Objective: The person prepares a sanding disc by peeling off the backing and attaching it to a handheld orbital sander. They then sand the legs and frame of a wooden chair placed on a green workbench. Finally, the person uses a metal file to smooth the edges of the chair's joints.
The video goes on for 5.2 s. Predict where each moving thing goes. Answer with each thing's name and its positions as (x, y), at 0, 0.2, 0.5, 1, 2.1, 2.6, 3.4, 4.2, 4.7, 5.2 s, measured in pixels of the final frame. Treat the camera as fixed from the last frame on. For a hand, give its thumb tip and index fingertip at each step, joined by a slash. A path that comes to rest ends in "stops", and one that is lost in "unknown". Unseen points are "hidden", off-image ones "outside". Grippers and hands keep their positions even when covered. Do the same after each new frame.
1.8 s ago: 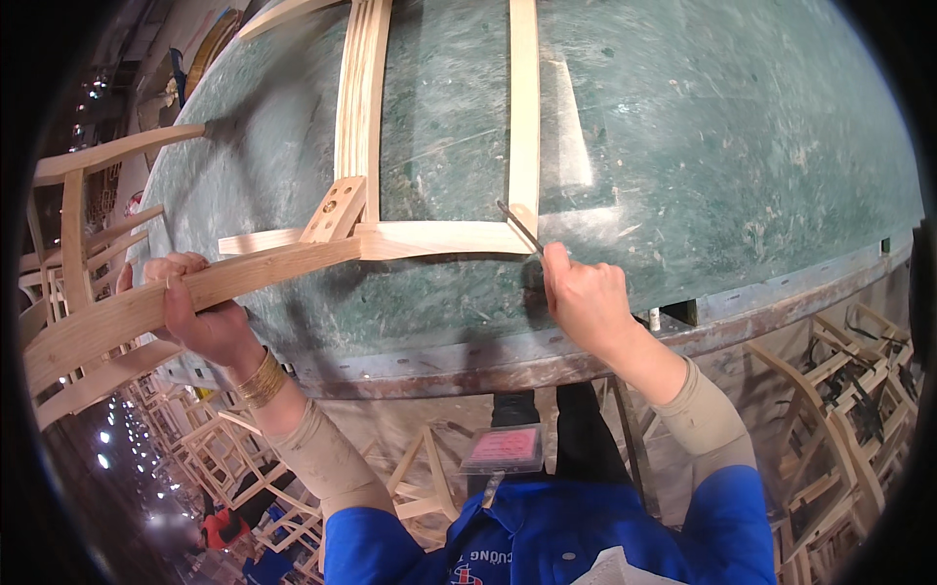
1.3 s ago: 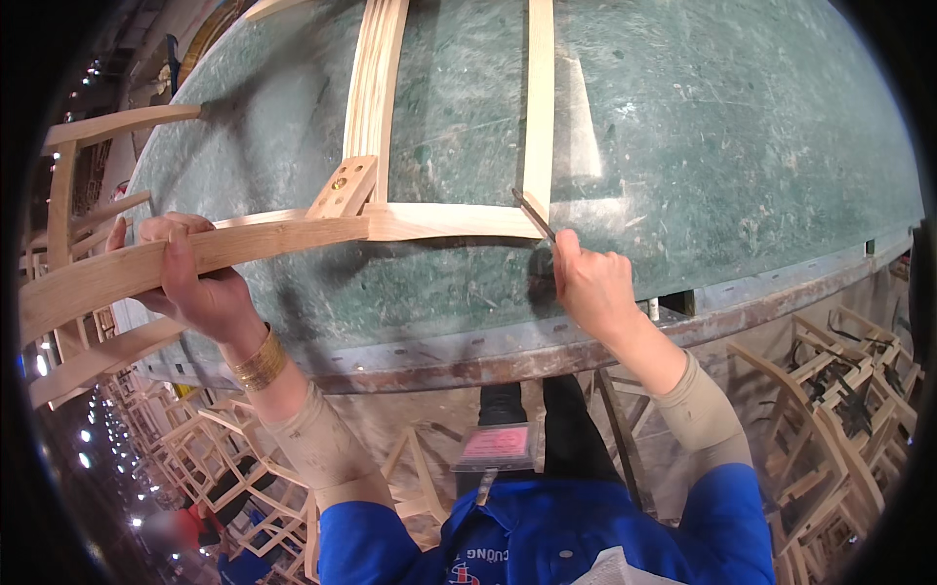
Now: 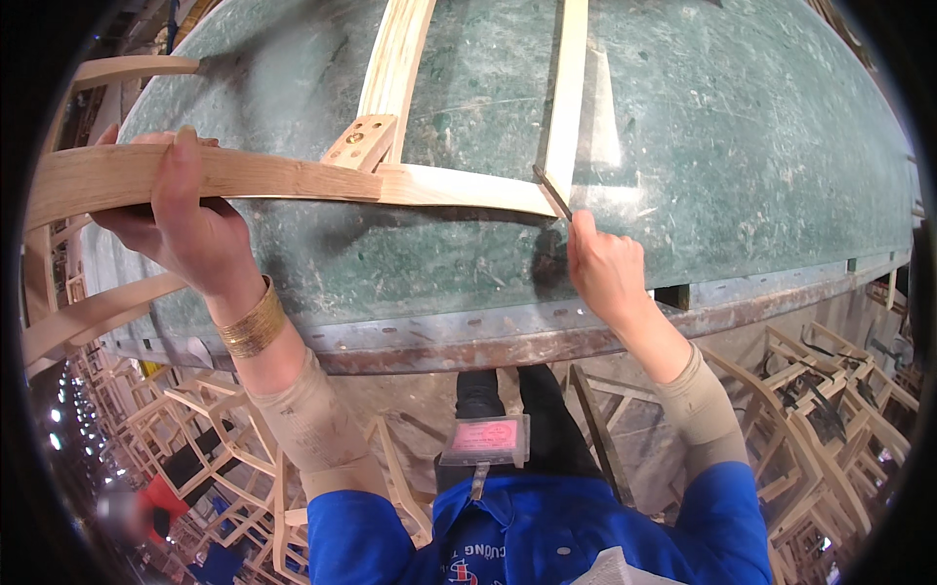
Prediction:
flat metal file: (555, 196) (558, 198) (558, 201) (558, 196) (557, 197) (554, 193) (560, 254) (501, 213) (508, 219) (507, 218)
left hand: (178, 141)/(123, 134) (180, 141)/(120, 138) (179, 146)/(121, 138) (176, 141)/(114, 140) (172, 148)/(116, 143) (172, 147)/(122, 139) (157, 180)/(106, 159) (148, 195)/(103, 174) (454, 163)/(449, 134) (445, 169)/(443, 128)
right hand: (580, 233)/(585, 239) (579, 236)/(584, 239) (579, 237)/(585, 239) (583, 237)/(587, 236) (578, 235)/(584, 236) (581, 230)/(586, 233) (568, 286)/(578, 284) (526, 267)/(531, 247) (530, 266)/(535, 261) (532, 267)/(534, 262)

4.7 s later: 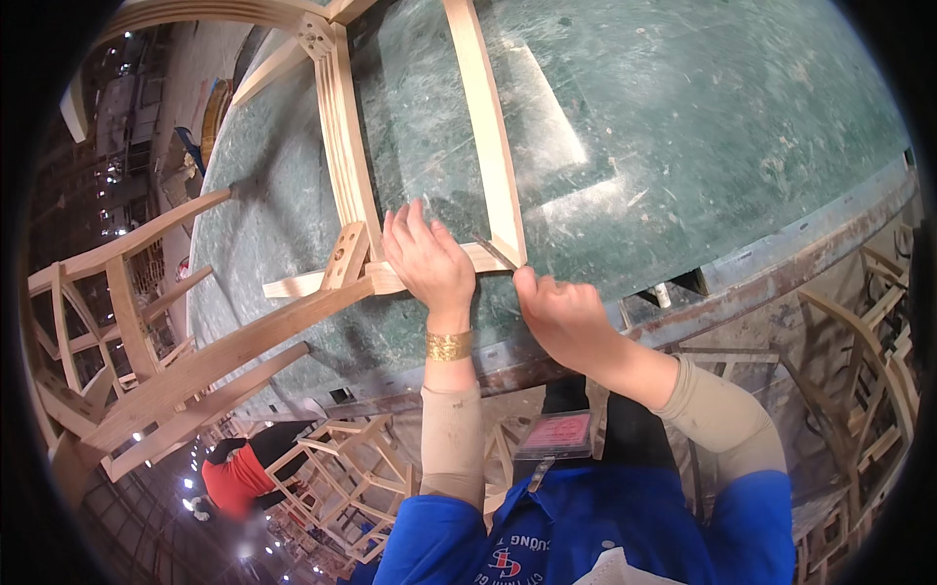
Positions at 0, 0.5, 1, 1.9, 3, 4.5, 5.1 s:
flat metal file: (498, 256) (500, 253) (498, 255) (499, 257) (503, 258) (534, 237) (530, 236)
left hand: (433, 225)/(418, 202) (434, 228)/(417, 195) (439, 228)/(419, 196) (438, 231)/(420, 195) (438, 233)/(421, 194) (449, 215)/(431, 185) (450, 215)/(429, 185)
right hand: (533, 291)/(534, 286) (537, 290)/(535, 287) (540, 302)/(531, 279) (538, 302)/(531, 277) (546, 306)/(539, 281) (556, 266)/(561, 267) (554, 263)/(558, 266)

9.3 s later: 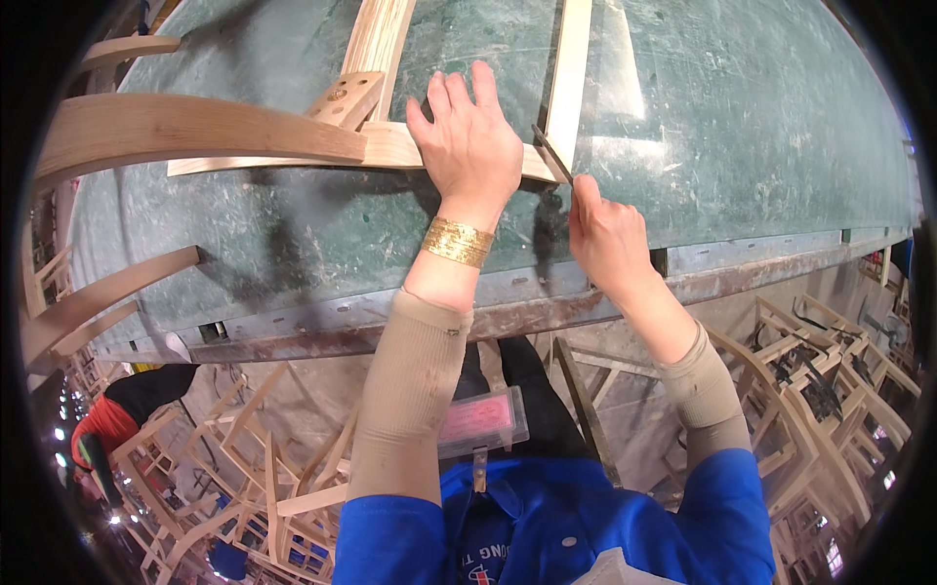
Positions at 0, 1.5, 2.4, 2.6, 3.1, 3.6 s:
flat metal file: (555, 156) (581, 189) (556, 161) stops
right hand: (582, 205)/(584, 203) (608, 236)/(611, 231) (580, 201)/(586, 202) stops

